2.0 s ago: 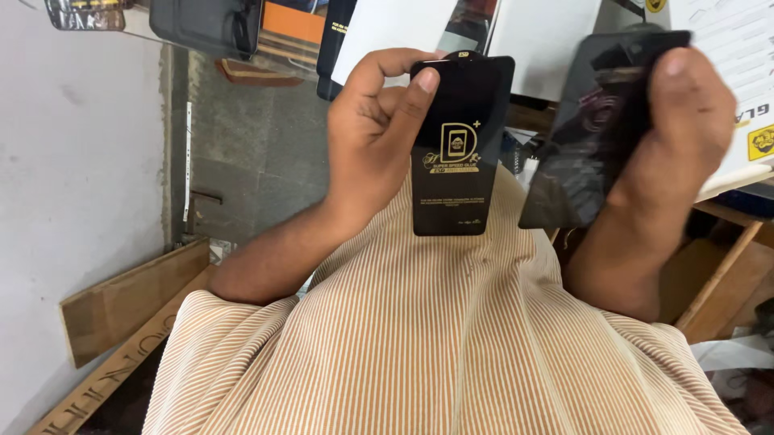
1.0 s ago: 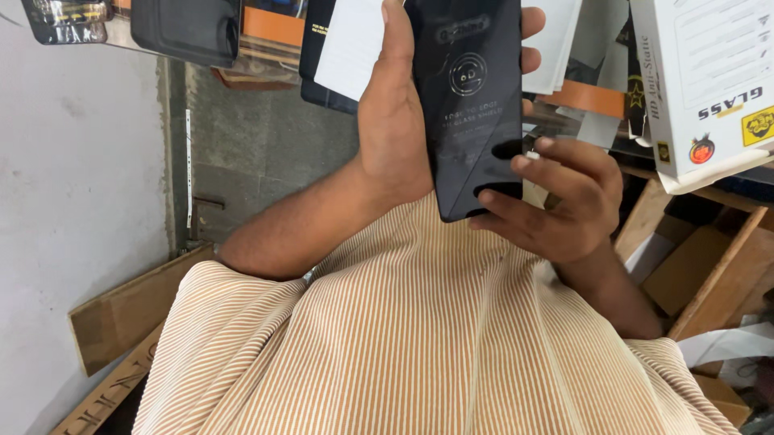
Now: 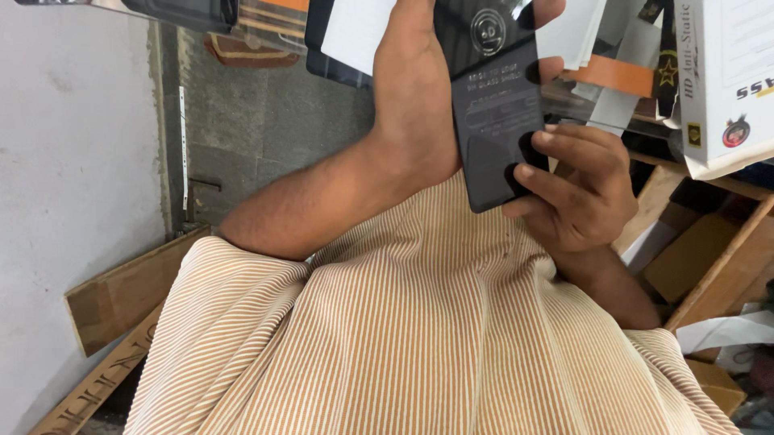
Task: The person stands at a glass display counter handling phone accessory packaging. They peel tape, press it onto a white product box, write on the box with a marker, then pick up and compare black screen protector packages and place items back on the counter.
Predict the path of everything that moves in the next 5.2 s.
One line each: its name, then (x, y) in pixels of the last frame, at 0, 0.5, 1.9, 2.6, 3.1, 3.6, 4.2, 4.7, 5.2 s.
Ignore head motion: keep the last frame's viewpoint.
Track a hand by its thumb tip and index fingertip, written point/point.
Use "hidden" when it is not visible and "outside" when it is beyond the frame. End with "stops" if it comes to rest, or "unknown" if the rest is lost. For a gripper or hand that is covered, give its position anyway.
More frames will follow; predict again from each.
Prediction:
white GLASS product box: (732, 79) (732, 79) (732, 79) (732, 79) (732, 79) (732, 79) (732, 79) (732, 79) outside
black G-Rhino screen protector: (493, 85) (516, 80) (547, 103) (539, 90) (521, 77) (611, 98) (553, 194) (632, 265) outside
black screen protector with gold emblem and lettering: (318, 42) (318, 42) (318, 42) outside outside (757, 5) hidden hidden hidden
white paper sleeve: (354, 30) (354, 30) outside outside stops
left hand: outside outside outside (294, 16)/(335, 52) (361, 77)/(383, 94) (522, 194)/(510, 170) (655, 78)/(655, 175) outside/(753, 229) (699, 155)/outside
right hand: (493, 218)/(520, 170) (487, 209)/(516, 191) (555, 143)/(563, 120) (549, 133)/(555, 110) (540, 117)/(535, 94) (631, 126)/(640, 64) (570, 246)/(542, 163) (594, 315)/(588, 215) (761, 301)/outside

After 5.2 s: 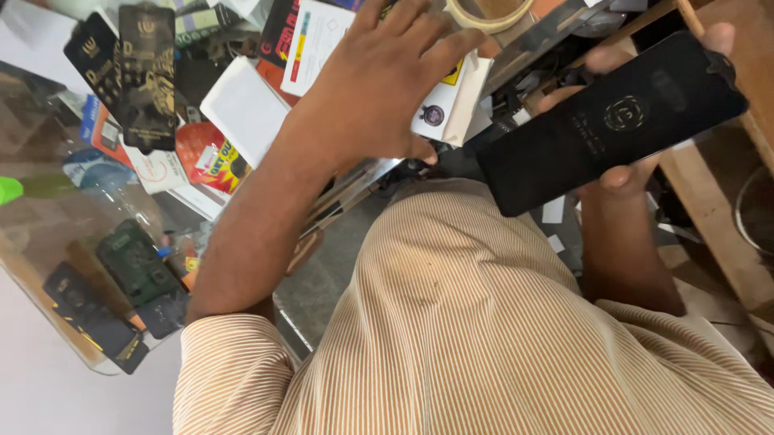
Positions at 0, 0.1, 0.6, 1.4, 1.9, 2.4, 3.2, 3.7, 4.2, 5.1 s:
white GLASS product box: (387, 70) (384, 68) (395, 78) (399, 81) (379, 21) (402, 223) (396, 216) (396, 210) (382, 209) (380, 217)
black G-Rhino screen protector: (611, 123) (597, 116) (574, 81) (480, 93) hidden hidden hidden hidden hidden hidden
left hand: (431, 155)/(492, 39) (430, 149)/(496, 44) (430, 144)/(476, 32) (439, 146)/(455, 45) (453, 93)/outside (358, 239)/(312, 227) (345, 210)/(323, 190) (375, 231)/(349, 222) (348, 196)/(345, 159) (342, 198)/(335, 168)
right hand: (600, 162)/(704, 21) (619, 175)/(650, 55) (570, 128)/(600, 24) (472, 166)/(560, 69) (418, 181)/(474, 26) (435, 199)/(430, 143) (413, 155)/(414, 142) (468, 211)/(443, 161) (461, 221)/(455, 214) (454, 214)/(450, 208)

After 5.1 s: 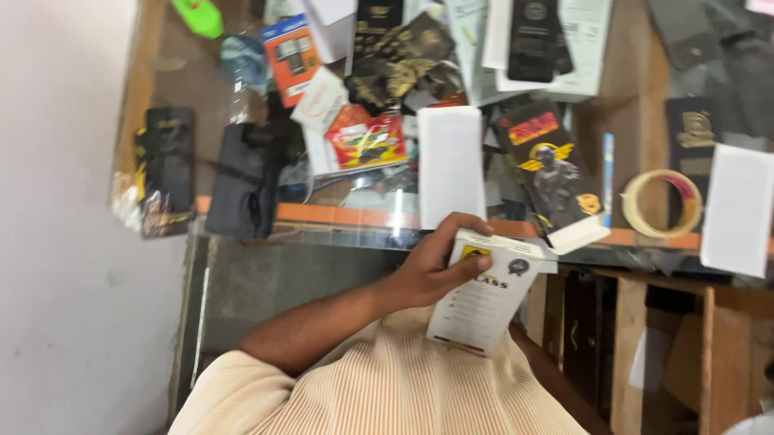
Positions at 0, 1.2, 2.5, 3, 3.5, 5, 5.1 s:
white GLASS product box: (486, 292) (493, 309) (503, 313) (493, 257) (539, 236) (546, 193) (546, 193)
smartphone: hidden outside (691, 171) (686, 157) (681, 144) hidden hidden
roll of masking tape: (662, 204) (662, 204) (662, 204) (662, 204) (662, 204) (602, 272) (601, 276)
left hand: (484, 262)/(488, 236) (500, 285)/(507, 256) (472, 288)/(519, 291) (464, 252)/(508, 236) (535, 302)/(584, 201) (560, 297)/(563, 286) (559, 315)/(555, 292)
right hand: (474, 316)/(471, 309) outside (674, 172)/(699, 140) unknown

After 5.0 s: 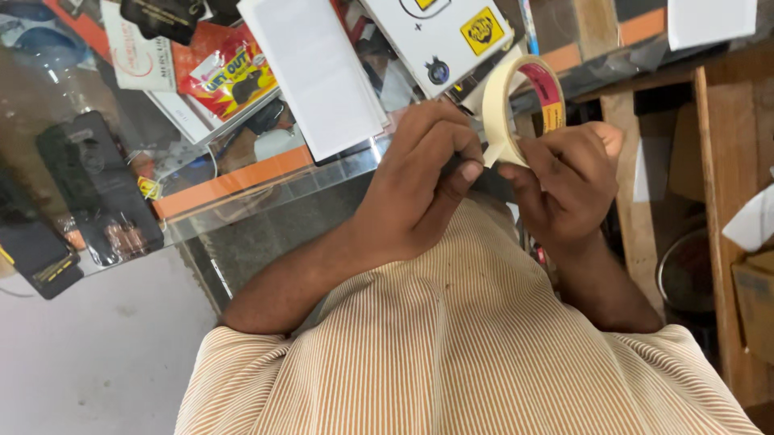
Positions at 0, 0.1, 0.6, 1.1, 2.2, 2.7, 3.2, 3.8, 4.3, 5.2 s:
roll of masking tape: (525, 109) (526, 115) (502, 145) (611, 76) (657, 7) (693, 41) stops
strip of masking tape: hidden (487, 160) (470, 191) (528, 144) (516, 115) (521, 156) (496, 96) (467, 62) (460, 59) hidden
left hand: (476, 167)/(472, 153) (483, 188)/(464, 165) (475, 193)/(444, 199) (535, 132)/(500, 165) (495, 126)/(454, 115) (527, 175)/(483, 144) (487, 108)/(478, 98) (459, 80)/(449, 88) (454, 76)/(441, 83) (438, 73)/(421, 51)
right hand: (495, 164)/(519, 144) (492, 172)/(516, 150) (474, 183)/(495, 158) (528, 136)/(545, 106) (571, 62)/(593, 25) (532, 144)/(536, 140) (498, 86)/(514, 80) (475, 60)/(487, 49) (473, 55)/(487, 52) (477, 50)/(484, 22)

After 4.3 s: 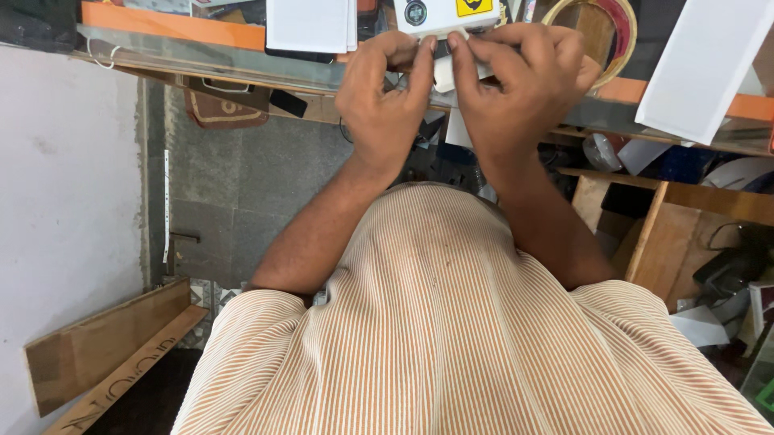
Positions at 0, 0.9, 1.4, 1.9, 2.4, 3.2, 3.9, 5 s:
white GLASS product box: (445, 12) (445, 12) (445, 12) (482, 3) outside (400, 59) (405, 35) (397, 21)
strip of masking tape: (443, 33) hidden hidden hidden hidden (441, 121) (418, 77) hidden
blue and white marker pen: (528, 10) hidden hidden hidden outside (700, 94) (363, 164) (509, 46)
left hand: (430, 46)/(413, 43) (417, 36)/outside (395, 54)/(412, 9) (443, 57)/(459, 8) (396, 38)/outside (418, 97)/(383, 64) (391, 56)/(354, 14) (389, 54)/(348, 9)
right hand: (457, 38)/(471, 42) (462, 33)/(477, 4) (528, 12)/outside unknown

